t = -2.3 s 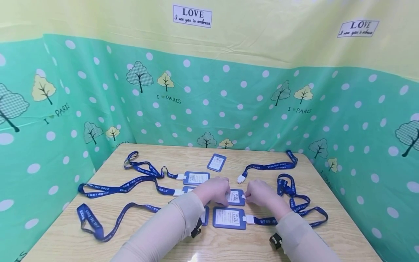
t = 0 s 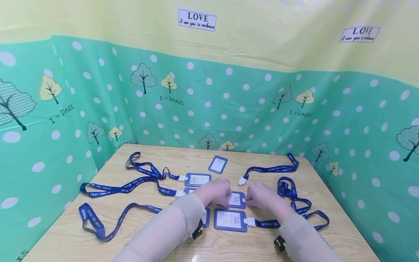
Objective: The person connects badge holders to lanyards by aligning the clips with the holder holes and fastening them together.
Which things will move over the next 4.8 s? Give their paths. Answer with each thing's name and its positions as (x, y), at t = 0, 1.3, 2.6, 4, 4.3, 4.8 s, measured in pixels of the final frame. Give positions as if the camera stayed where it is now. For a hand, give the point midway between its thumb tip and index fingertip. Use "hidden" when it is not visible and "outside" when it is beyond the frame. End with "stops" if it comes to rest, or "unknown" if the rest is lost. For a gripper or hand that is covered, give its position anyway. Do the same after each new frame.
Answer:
left hand: (229, 205) (239, 183) (224, 161) (219, 170) stops
right hand: (243, 205) (255, 164) (242, 167) (238, 185) (240, 185) (243, 184)

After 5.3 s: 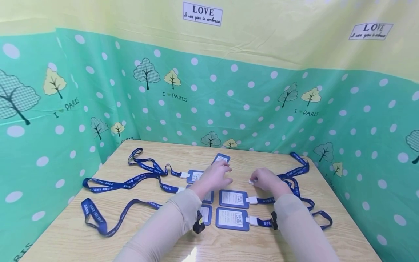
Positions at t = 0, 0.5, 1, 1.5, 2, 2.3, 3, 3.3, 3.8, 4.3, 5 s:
left hand: (230, 176) (232, 180) (233, 185) (233, 186) (233, 177) (233, 169) (228, 161) (226, 163) (225, 170) (220, 174) (221, 177)

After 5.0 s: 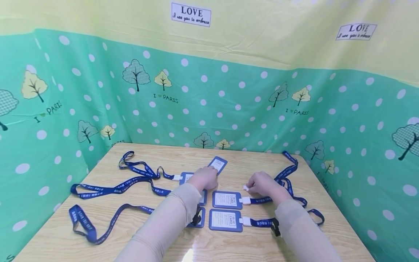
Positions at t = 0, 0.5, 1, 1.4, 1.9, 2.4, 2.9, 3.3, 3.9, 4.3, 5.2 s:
blue badge holder: (217, 166) (221, 174) (221, 176) (221, 178) (222, 179) (223, 182) (224, 184) stops
left hand: (214, 179) (214, 179) (214, 178) (213, 179) (215, 183) (216, 186) (217, 191) stops

